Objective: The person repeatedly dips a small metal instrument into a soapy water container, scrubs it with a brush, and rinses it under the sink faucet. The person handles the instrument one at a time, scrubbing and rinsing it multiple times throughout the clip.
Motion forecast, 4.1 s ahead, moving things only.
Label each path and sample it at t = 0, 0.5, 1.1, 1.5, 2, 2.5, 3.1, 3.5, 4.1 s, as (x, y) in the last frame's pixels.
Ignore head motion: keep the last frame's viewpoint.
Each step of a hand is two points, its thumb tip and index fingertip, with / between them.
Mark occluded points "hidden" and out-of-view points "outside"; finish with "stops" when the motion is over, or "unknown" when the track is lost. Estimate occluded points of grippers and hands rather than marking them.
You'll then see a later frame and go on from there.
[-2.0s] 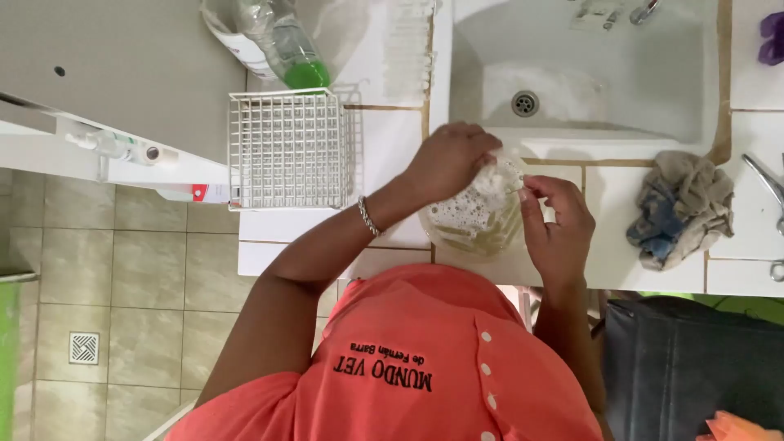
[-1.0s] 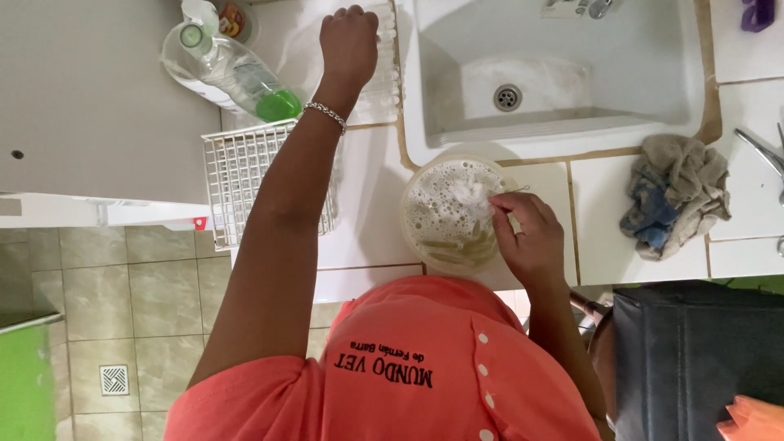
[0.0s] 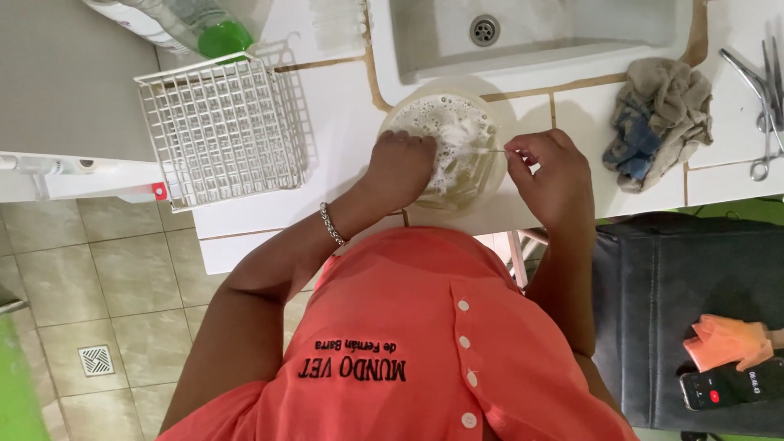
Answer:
thin wire tube brush: (478, 151) (494, 144) (469, 149) (452, 147) (450, 150) (455, 153) (460, 156) (490, 140) (468, 138)
small clear test tube: hidden (441, 148) (442, 145) (445, 143) (445, 147) (447, 150) (450, 150) (435, 142) (418, 141)
left hand: (421, 156)/(421, 157) (439, 153)/(436, 144) (438, 148)/(447, 140) (438, 152)/(449, 145) (444, 153)/(453, 148) (438, 156)/(451, 145) (446, 156)/(458, 142) (432, 155)/(439, 137) (412, 151)/(423, 125)
right hand: (513, 155)/(511, 148) (535, 141)/(523, 140) (514, 147)/(502, 148) (478, 142)/(469, 144) (476, 143)/(467, 144) (488, 145)/(479, 145) (492, 145)/(484, 146) (566, 132)/(565, 128) (468, 145)/(471, 126)

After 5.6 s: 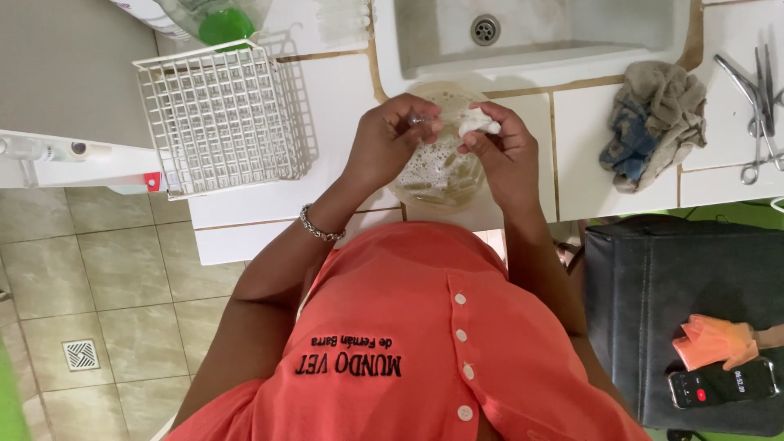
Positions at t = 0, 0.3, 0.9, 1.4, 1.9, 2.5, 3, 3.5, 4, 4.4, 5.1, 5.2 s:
thin wire tube brush: hidden hidden hidden hidden hidden hidden (482, 160) (455, 143) (471, 118) (481, 121) stops
small white cleaning wad: (478, 123) (468, 133) (450, 127) (455, 129) (452, 129) (452, 129) (452, 129) (452, 129) hidden hidden hidden hidden
small clear test tube: (423, 123) (448, 133) (450, 125) (452, 119) hidden hidden hidden hidden hidden hidden hidden hidden
small clear test tube: hidden hidden hidden hidden hidden hidden hidden (421, 139) (430, 115) (434, 116) (441, 117) (441, 117)
left hand: (427, 127)/(438, 111) (440, 140)/(446, 129) (432, 135)/(432, 135) (448, 125)/(448, 116) outside (411, 97)/(417, 84) (416, 149)/(420, 146) (411, 146)/(416, 140) (421, 128)/(428, 108) (418, 134)/(419, 121) (430, 123)/(436, 119) (435, 124)/(437, 121)
right hand: (468, 133)/(475, 110) (464, 128)/(461, 125) (452, 140)/(449, 131) (469, 126)/(473, 112) (486, 122)/(485, 106) (489, 139)/(494, 118) (488, 164)/(490, 158) (466, 147)/(465, 130) (508, 129)/(508, 126) (499, 129)/(499, 119) (556, 131)/(542, 121) (546, 130)/(534, 119)

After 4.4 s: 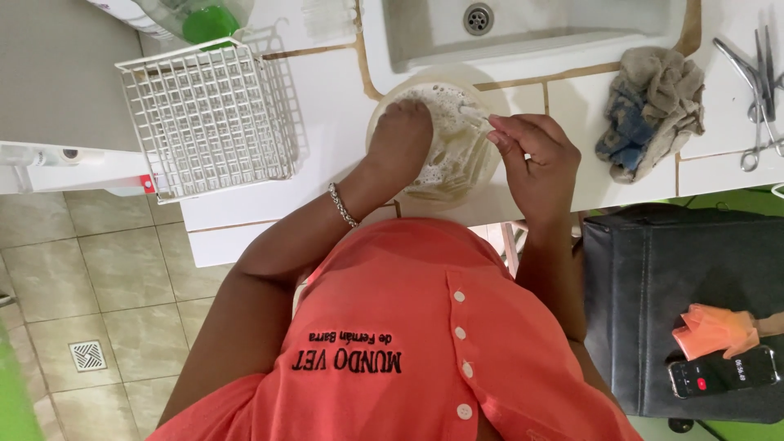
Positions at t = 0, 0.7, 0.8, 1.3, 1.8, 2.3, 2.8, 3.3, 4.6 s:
thin wire tube brush: (475, 119) (484, 115) (478, 116) (483, 124) (473, 129) (460, 124) (457, 127) (460, 126) (466, 109)
small clear test tube: (429, 113) (436, 115) (436, 115) (432, 124) (427, 122) (428, 117) (441, 125) (448, 126) hidden
left hand: (414, 132)/(414, 118) (424, 120)/(430, 117) (430, 122)/(432, 119) (427, 111)/(440, 100) (427, 124)/(440, 108) (431, 124)/(443, 110) (432, 125)/(439, 119) (446, 126)/(450, 121) (410, 131)/(415, 132)
right hand: (495, 128)/(494, 117) (552, 129)/(538, 119) (542, 128)/(530, 117) (539, 133)/(530, 125) (530, 140)/(520, 130) (501, 137)/(490, 127) (493, 132)/(478, 127) (490, 130)/(478, 125) (482, 121)/(481, 117)

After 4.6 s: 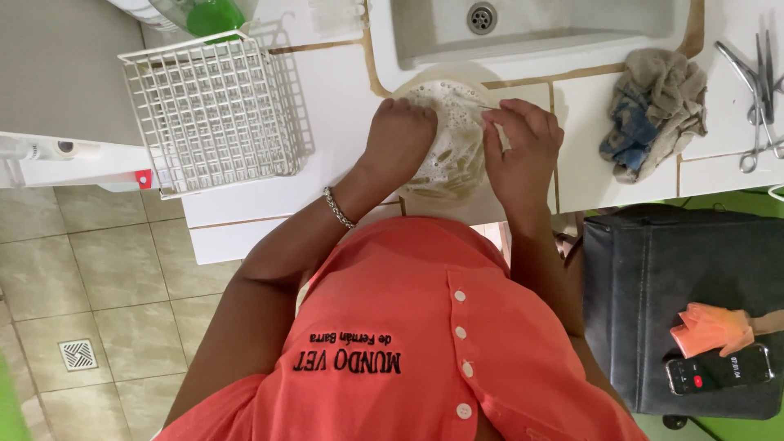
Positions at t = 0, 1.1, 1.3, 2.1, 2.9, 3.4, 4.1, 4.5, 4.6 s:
left hand: (414, 129)/(418, 130) (443, 132)/(457, 117) (451, 141)/(461, 104) (450, 126)/(457, 117) outside outside (415, 130)/(421, 118) stops
right hand: (487, 119)/(486, 116) (471, 130)/(477, 109) (474, 131)/(464, 122) (481, 128)/(480, 120) (468, 137)/(469, 127) (462, 139)/(460, 131) (498, 134)/(498, 132) (502, 133)/(501, 132) (502, 133)/(505, 129)

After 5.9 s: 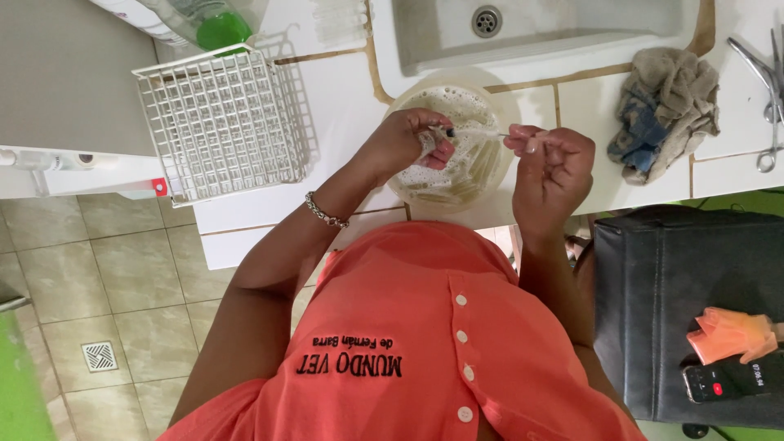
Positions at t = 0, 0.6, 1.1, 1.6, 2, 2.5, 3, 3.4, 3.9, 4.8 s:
small white cleaning wad: hidden hidden hidden hidden hidden hidden hidden (452, 146) (473, 125) (456, 131)
small clear test tube: (434, 135) (454, 135) (445, 130) (448, 130) (450, 133) (441, 132) (433, 130) (428, 129) (447, 140) (442, 121)
left hand: (436, 136)/(451, 126) (445, 138)/(453, 132) (438, 135)/(445, 129) (438, 137)/(447, 126) (442, 142)/(448, 129) (407, 138)/(412, 131) (418, 146)/(419, 147) (423, 123)/(443, 112) (445, 151)/(451, 122) (426, 123)/(432, 125)
right hand: (538, 138)/(548, 136) (522, 137)/(527, 136) (538, 133)/(539, 135) (539, 132)/(542, 134) (525, 127)/(530, 129) (494, 134)/(497, 136) (441, 157)/(442, 149) (444, 159)/(442, 135) (479, 124)/(475, 122) (462, 143)/(469, 129)

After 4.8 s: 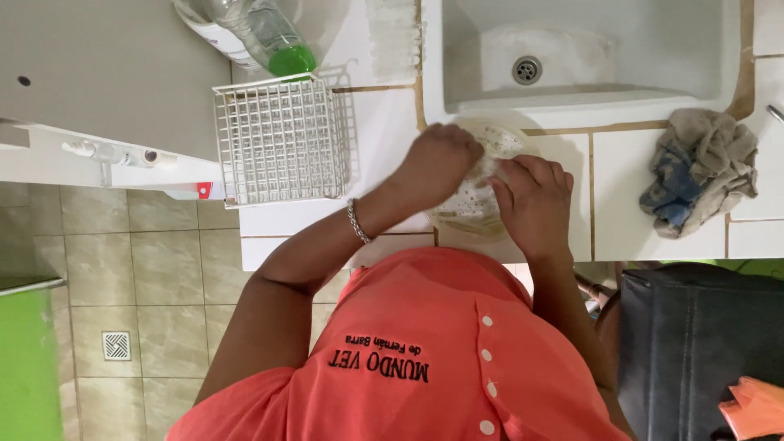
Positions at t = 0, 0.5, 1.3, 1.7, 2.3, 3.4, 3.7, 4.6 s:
thin wire tube brush: hidden hidden hidden hidden (500, 159) (527, 175) (496, 162) (497, 164)
left hand: (463, 157)/(468, 160) (374, 33)/(386, 36) (449, 170)/(457, 170) (454, 177)/(460, 178) (460, 175)/(481, 164) (464, 121)/(467, 125) (479, 137)/(480, 137) (464, 122)/(468, 125)
right hand: (494, 179)/(502, 167) (509, 181)/(505, 172) (510, 181)/(523, 180) (506, 187)/(517, 186) (519, 176)/(524, 174) (577, 208)/(589, 215) (527, 200)/(524, 200) (532, 196)/(530, 203)

